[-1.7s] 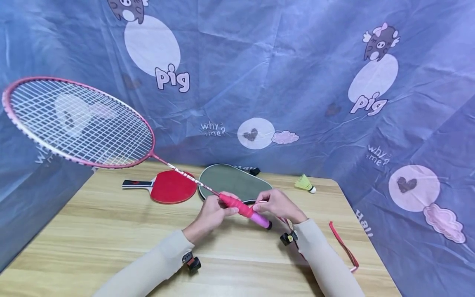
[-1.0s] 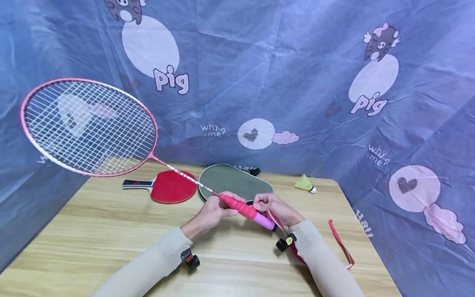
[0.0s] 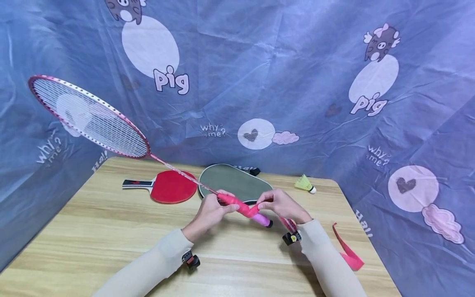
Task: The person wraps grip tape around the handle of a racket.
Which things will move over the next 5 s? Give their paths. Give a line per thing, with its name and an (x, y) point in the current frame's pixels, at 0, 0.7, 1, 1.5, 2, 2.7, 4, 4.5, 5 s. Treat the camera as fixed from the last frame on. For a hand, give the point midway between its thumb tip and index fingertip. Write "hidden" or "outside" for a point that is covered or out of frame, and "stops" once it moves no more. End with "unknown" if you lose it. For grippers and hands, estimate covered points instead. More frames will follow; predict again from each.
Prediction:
pink badminton racket: (151, 155) (150, 158) (151, 161) (158, 152) (154, 152) (156, 150) (154, 153) (164, 140) (158, 150)

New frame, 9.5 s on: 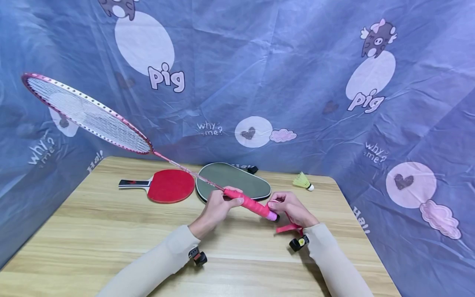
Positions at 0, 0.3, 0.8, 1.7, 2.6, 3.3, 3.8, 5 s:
right hand: (273, 208) (272, 211) (271, 212) (274, 218) (278, 218) (278, 215) (276, 214) (275, 212)

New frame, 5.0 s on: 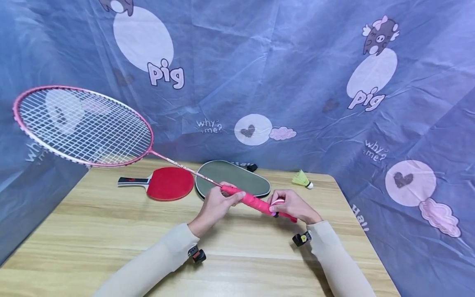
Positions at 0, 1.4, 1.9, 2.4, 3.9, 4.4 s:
pink badminton racket: (151, 151) (144, 156) (145, 162) (143, 158) (145, 161) (145, 165)
right hand: (275, 210) (277, 206) (280, 205) (279, 205) (284, 205) (284, 203)

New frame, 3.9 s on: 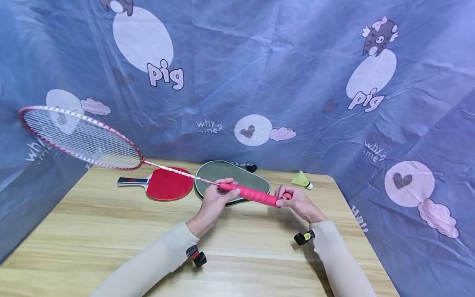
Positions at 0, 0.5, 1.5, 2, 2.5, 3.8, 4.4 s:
pink badminton racket: (145, 161) (145, 165) (142, 168) (141, 178) stops

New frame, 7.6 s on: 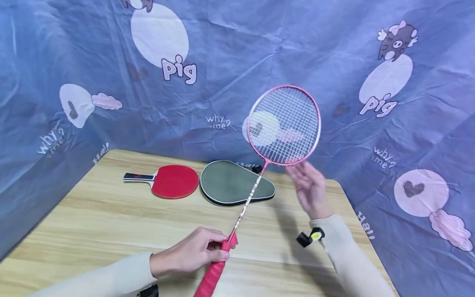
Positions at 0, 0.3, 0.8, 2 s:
pink badminton racket: (263, 169) (271, 182) (268, 197) (243, 229)
pink-red grip tape: (213, 275) (193, 275) (160, 263) (139, 234)
left hand: (233, 258) (221, 260) (202, 247) (176, 236)
right hand: (306, 162) (342, 150) (352, 161) (329, 225)

